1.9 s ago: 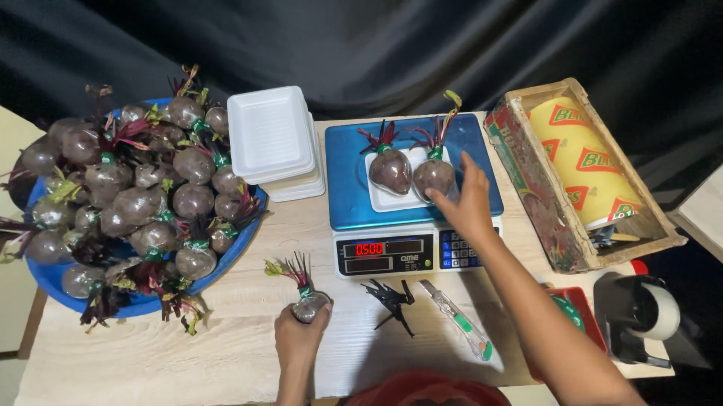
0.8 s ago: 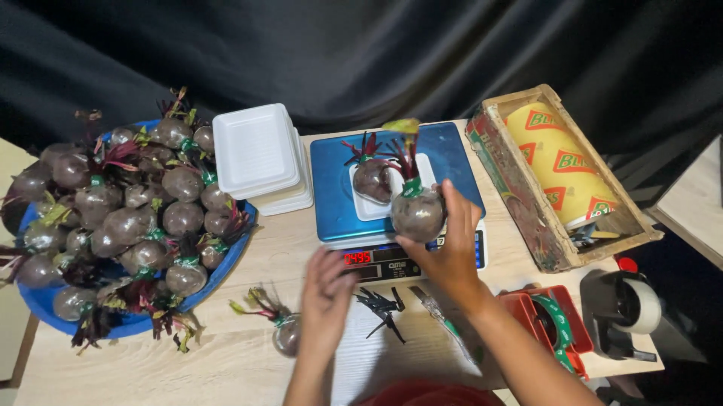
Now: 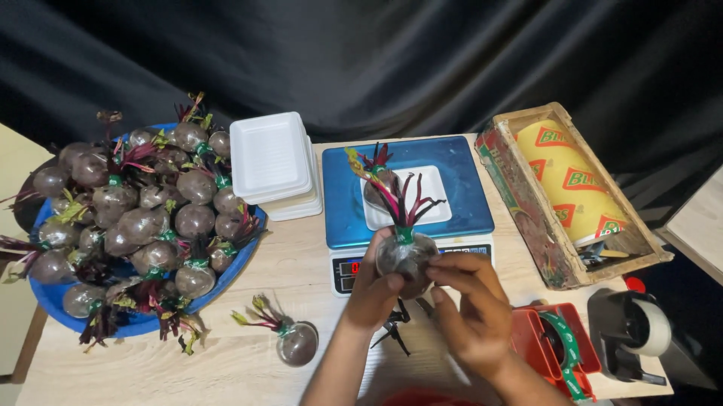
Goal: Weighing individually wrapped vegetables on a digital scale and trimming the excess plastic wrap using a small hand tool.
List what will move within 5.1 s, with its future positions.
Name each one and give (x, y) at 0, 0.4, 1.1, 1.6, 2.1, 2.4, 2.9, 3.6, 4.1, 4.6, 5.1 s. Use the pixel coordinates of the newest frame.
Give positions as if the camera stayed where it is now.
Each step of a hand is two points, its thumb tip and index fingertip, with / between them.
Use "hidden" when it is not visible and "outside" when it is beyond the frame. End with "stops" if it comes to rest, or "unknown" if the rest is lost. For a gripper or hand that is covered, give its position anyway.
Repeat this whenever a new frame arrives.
wrapped beet with long red stems and a yellow-green leaf: (406, 261) (404, 267) (392, 253) (390, 258) (393, 258) (390, 259) (364, 265) (368, 268) (368, 261) (372, 258) (356, 260)
clear and green utility knife: (454, 338) (454, 338) (478, 341) (460, 307) (457, 316) (450, 311) (445, 312) (443, 328) (427, 310) (428, 304) (446, 323)
left hand: (400, 281)/(407, 236) (383, 282)/(408, 240) (378, 264)/(385, 229) (385, 272)/(383, 230) (398, 277)/(385, 233) (396, 276)/(381, 232) (369, 280)/(352, 243) (378, 285)/(356, 243) (390, 282)/(363, 242) (397, 269)/(360, 235) (393, 263)/(350, 239)
right hand: (438, 291)/(431, 274) (460, 284)/(452, 288) (464, 340)/(452, 297) (457, 259)/(428, 229) (444, 242)/(413, 238) (435, 250)/(416, 231) (422, 289)/(414, 263) (418, 273)/(389, 249) (409, 253)/(385, 230) (412, 245)/(395, 226) (418, 273)/(407, 257)

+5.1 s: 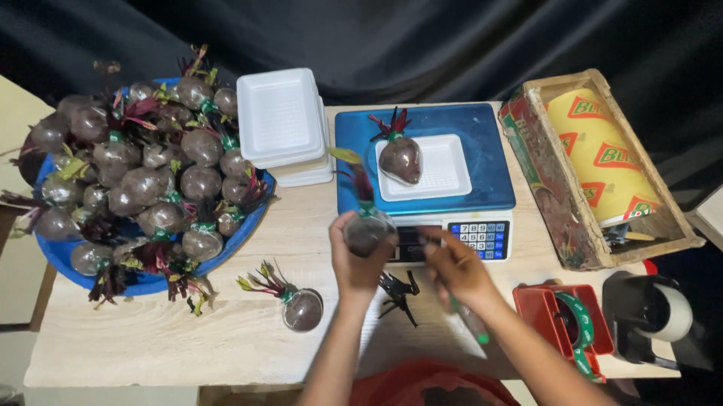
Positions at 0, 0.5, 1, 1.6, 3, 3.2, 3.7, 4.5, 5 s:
wrapped beet with long red stems and a yellow-green leaf: (368, 233) (367, 239) (375, 248) (376, 245) (374, 238) (379, 231) (376, 199) (453, 152) (451, 155)
clear and green utility knife: (460, 302) (456, 335) (435, 291) (447, 294) (422, 288) (420, 285) (448, 242) (412, 291) (429, 296)
left hand: (407, 238)/(362, 212) (377, 250)/(352, 219) (398, 251)/(357, 227) (402, 253)/(357, 228) (401, 240)/(371, 228) (404, 240)/(377, 219) (399, 201)/(361, 180) (461, 166)/(436, 138) (465, 175)/(439, 139)
right hand: (433, 250)/(422, 233) (416, 286)/(413, 287) (416, 232)/(397, 203) (414, 234)/(403, 208) (412, 221)/(404, 204) (409, 213)/(405, 194) (436, 183)/(428, 164) (420, 314)/(413, 277) (427, 305)/(424, 272)

